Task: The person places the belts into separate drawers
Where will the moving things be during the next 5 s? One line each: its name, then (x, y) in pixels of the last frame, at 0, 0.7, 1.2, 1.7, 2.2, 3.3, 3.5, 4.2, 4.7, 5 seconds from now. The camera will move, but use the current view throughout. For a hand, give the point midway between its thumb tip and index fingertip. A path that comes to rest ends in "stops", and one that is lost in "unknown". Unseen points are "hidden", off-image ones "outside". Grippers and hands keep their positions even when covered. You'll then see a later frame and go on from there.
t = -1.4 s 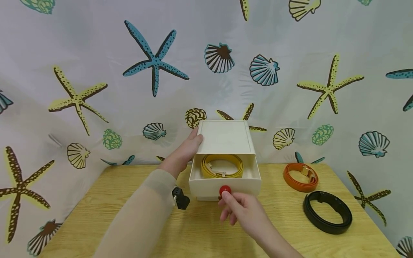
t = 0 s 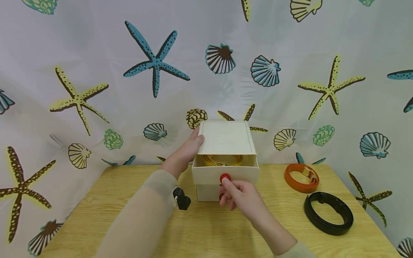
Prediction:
white top drawer with red knob: (225, 174) (225, 169) (225, 167) (225, 166) stops
right hand: (208, 180) (208, 175) (208, 172) (208, 171) (208, 169) (209, 167) (210, 166) (211, 168) (212, 175) (213, 178)

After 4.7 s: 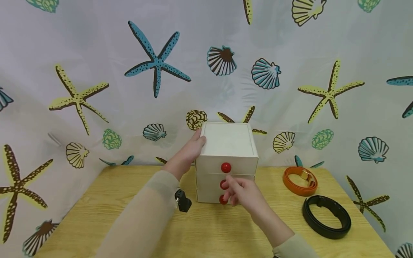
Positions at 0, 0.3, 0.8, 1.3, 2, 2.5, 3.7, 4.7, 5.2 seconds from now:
right hand: (212, 177) (212, 180) (212, 183) (211, 183) (210, 182) (210, 182) (210, 183) (209, 187) (209, 190)

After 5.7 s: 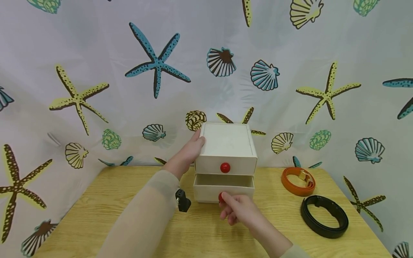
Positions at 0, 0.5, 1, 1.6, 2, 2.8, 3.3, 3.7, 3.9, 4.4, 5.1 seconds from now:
white middle drawer with red knob: (223, 188) (224, 191) (224, 193) (224, 195) (224, 197) (225, 199) (225, 201) stops
right hand: (208, 193) (208, 197) (208, 199) (208, 203) (209, 205) (210, 209) (210, 212) (210, 213) stops

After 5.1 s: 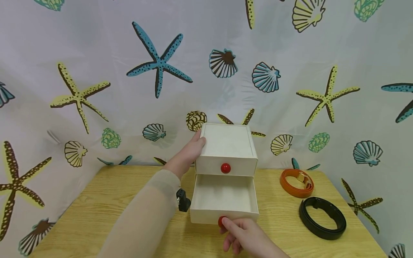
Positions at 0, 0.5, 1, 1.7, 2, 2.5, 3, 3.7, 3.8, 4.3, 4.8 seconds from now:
right hand: (209, 216) (212, 217) (219, 220) (236, 221) (241, 219) (252, 212) (263, 206) (278, 202) (280, 202) (285, 204) (287, 206)

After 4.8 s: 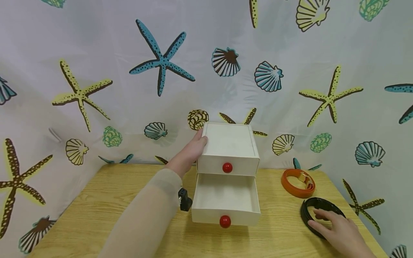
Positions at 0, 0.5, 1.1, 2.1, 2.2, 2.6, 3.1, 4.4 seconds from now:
right hand: (289, 206) (288, 211) (288, 216) (289, 217) (289, 217) (289, 216) (290, 214) (285, 209)

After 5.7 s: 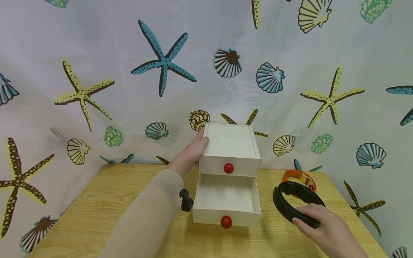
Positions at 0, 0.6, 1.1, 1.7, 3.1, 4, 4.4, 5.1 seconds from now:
coiled black belt: (299, 205) (291, 202) (281, 200) (269, 198) (240, 196) (232, 194) (229, 193) (225, 191)
right hand: (271, 209) (266, 207) (257, 206) (246, 204) (222, 200) (215, 195) (212, 194) (208, 193)

